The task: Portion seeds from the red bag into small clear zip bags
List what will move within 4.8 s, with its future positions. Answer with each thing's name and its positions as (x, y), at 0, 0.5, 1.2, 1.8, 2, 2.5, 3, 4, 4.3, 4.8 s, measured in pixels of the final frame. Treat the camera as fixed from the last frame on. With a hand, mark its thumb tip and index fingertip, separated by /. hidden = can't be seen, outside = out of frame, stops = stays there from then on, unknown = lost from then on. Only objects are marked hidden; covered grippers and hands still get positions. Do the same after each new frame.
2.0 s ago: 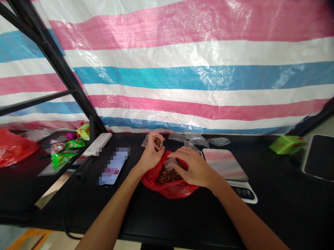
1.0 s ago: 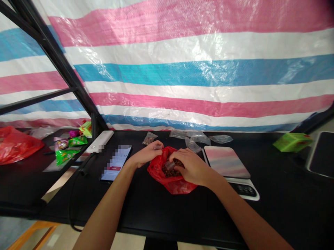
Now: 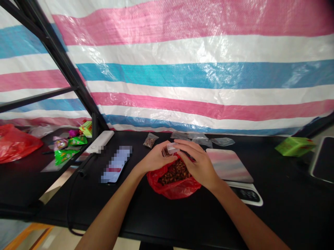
small clear scoop cup: (172, 149) (172, 162) stops
small clear zip bag: (165, 152) (189, 152) (225, 151) (233, 165) (233, 165) (231, 164) (230, 163) (192, 168) (194, 167) (226, 154)
right hand: (181, 152)/(173, 146) (174, 165)/(171, 156) (224, 153)/(218, 146) (254, 160)/(244, 151) (257, 158)/(246, 155) (241, 164)/(230, 151) (231, 166)/(222, 153) (190, 172)/(182, 158) (190, 171)/(183, 158) (219, 155)/(214, 149)

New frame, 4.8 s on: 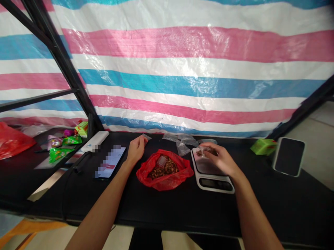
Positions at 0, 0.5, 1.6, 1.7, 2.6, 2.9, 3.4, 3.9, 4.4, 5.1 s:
small clear zip bag: (206, 151) (209, 158) (207, 155) (208, 155) (181, 164) (200, 153) (206, 158) (206, 157) (205, 155) (200, 152)
right hand: (202, 152)/(198, 147) (220, 153)/(210, 141) (209, 161)/(202, 149) (206, 159)/(201, 150) (179, 166)/(172, 157) (198, 156)/(192, 150) (212, 151)/(203, 146) (211, 155)/(201, 150) (206, 159)/(197, 149) (198, 154)/(192, 144)

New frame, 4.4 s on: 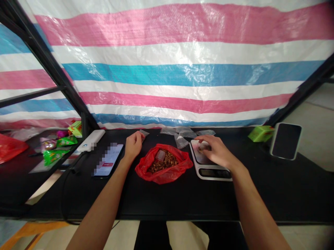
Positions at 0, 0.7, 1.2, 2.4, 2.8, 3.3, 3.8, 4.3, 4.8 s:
small clear zip bag: (203, 146) (198, 143) (179, 157) (207, 148) (207, 148) (206, 147) (203, 139) (164, 139) (164, 144)
left hand: (139, 132)/(144, 139) (140, 132)/(145, 139) (140, 132)/(145, 139) (139, 132)/(144, 139) (140, 132)/(145, 139) (140, 132)/(145, 139) (143, 133)/(148, 140) (165, 145)/(164, 135) (160, 138)/(165, 141)
right hand: (205, 149)/(195, 141) (196, 146)/(190, 135) (178, 160)/(168, 147) (216, 140)/(207, 135) (215, 140)/(206, 135) (209, 144)/(200, 137) (201, 144)/(199, 128) (160, 143)/(164, 126) (170, 137)/(171, 127)

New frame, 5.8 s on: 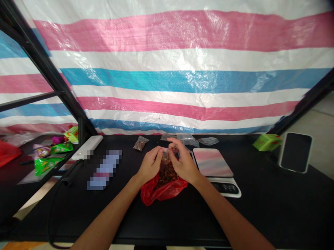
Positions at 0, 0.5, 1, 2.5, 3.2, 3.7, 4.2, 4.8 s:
small clear scoop cup: (161, 166) (161, 166) (161, 166) (160, 168) (173, 158) (171, 167) (172, 172) (166, 175)
small clear zip bag: (165, 158) (166, 155) (142, 141) stops
small clear zip bag: hidden hidden (181, 142) (154, 147) (149, 166) (176, 209) (162, 202) hidden
left hand: (163, 149)/(168, 154) (161, 148)/(163, 149) (140, 140)/(137, 136) (157, 151)/(157, 152) (153, 169)/(154, 166) (177, 211)/(173, 196) (174, 196)/(160, 189) unknown
right hand: (170, 151)/(167, 139) (172, 149)/(170, 136) (180, 148)/(180, 139) (164, 170)/(158, 168) (176, 158)/(167, 156) (179, 167)/(167, 169) (181, 173)/(168, 173) (166, 181)/(162, 175)

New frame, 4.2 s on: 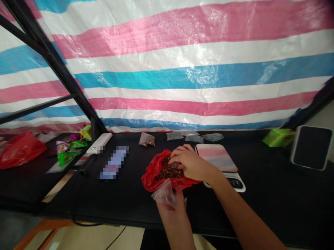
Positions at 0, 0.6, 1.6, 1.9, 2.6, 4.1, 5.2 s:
small clear scoop cup: (174, 166) (169, 169) (164, 163) (165, 155) (166, 146) stops
small clear zip bag: (165, 194) hidden (132, 185) (144, 144) (159, 147) (160, 149) (162, 151)
right hand: (183, 167)/(170, 167) (168, 174)/(165, 169) (167, 166)/(162, 161) (168, 158)/(166, 152) (168, 150)/(166, 143) (167, 153)/(164, 146) (167, 152)/(161, 141)

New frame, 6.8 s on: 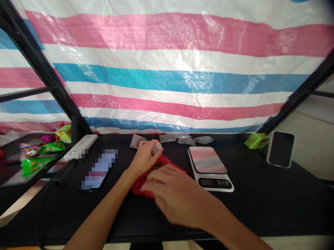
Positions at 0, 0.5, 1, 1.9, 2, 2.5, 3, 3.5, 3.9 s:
red plastic bag of seeds: (159, 169) (159, 169) (159, 169) (154, 184) (154, 184) (156, 189) (159, 186) stops
small clear scoop cup: (157, 147) (166, 152) (151, 143) (152, 157) (151, 157) (150, 156) (147, 156) (154, 150) (155, 152)
small clear zip bag: (154, 151) (163, 155) (149, 147) (150, 161) (148, 161) (147, 159) (144, 159) (151, 153) (153, 155)
left hand: (160, 149)/(160, 145) (164, 150)/(163, 145) (156, 145)/(154, 141) (155, 167)/(154, 163) (155, 167)/(154, 163) (157, 164)/(153, 162) (154, 164)/(151, 160) (157, 154)/(158, 150) (160, 157)/(162, 149)

